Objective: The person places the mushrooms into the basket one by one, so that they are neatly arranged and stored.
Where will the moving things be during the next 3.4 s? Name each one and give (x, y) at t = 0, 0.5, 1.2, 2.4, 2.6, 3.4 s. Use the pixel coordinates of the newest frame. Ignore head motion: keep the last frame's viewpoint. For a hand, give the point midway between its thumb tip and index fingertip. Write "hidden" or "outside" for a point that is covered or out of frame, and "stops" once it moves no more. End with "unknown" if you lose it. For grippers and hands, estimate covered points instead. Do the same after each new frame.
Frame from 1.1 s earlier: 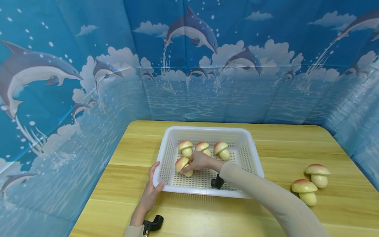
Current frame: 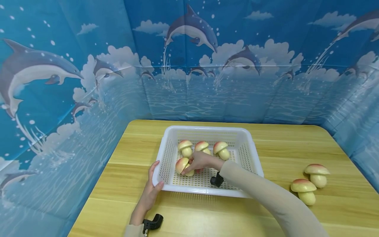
right hand: (195, 170) (195, 171) (201, 162) (260, 140) (272, 142) (313, 163)

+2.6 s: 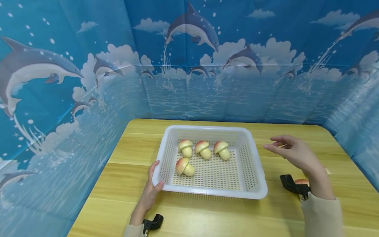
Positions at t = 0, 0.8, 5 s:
right hand: (274, 143) (316, 163) unknown

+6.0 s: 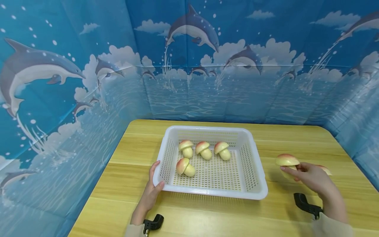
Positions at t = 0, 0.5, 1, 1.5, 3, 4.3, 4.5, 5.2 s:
yellow toy mushroom with red-tipped cap: (287, 165) (278, 154) (264, 141) (246, 131) (209, 143) (204, 157) (203, 160) (202, 166)

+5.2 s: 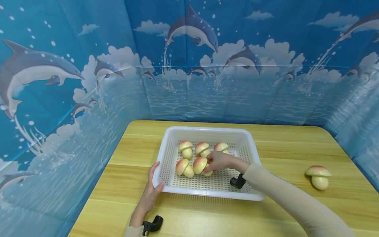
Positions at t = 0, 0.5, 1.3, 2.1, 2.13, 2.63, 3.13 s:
right hand: (214, 168) (214, 169) (213, 170) (215, 172) (215, 171) (225, 159) (270, 137)

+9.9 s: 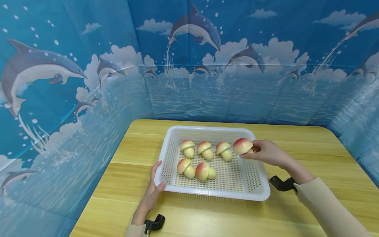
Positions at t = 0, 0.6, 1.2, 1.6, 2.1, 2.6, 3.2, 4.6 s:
yellow toy mushroom with red-tipped cap: (245, 148) (234, 152) (228, 153) (226, 155) (224, 159) (223, 163) stops
right hand: (252, 156) (245, 159) (238, 158) (235, 160) (234, 162) (232, 165) (232, 167) (232, 168)

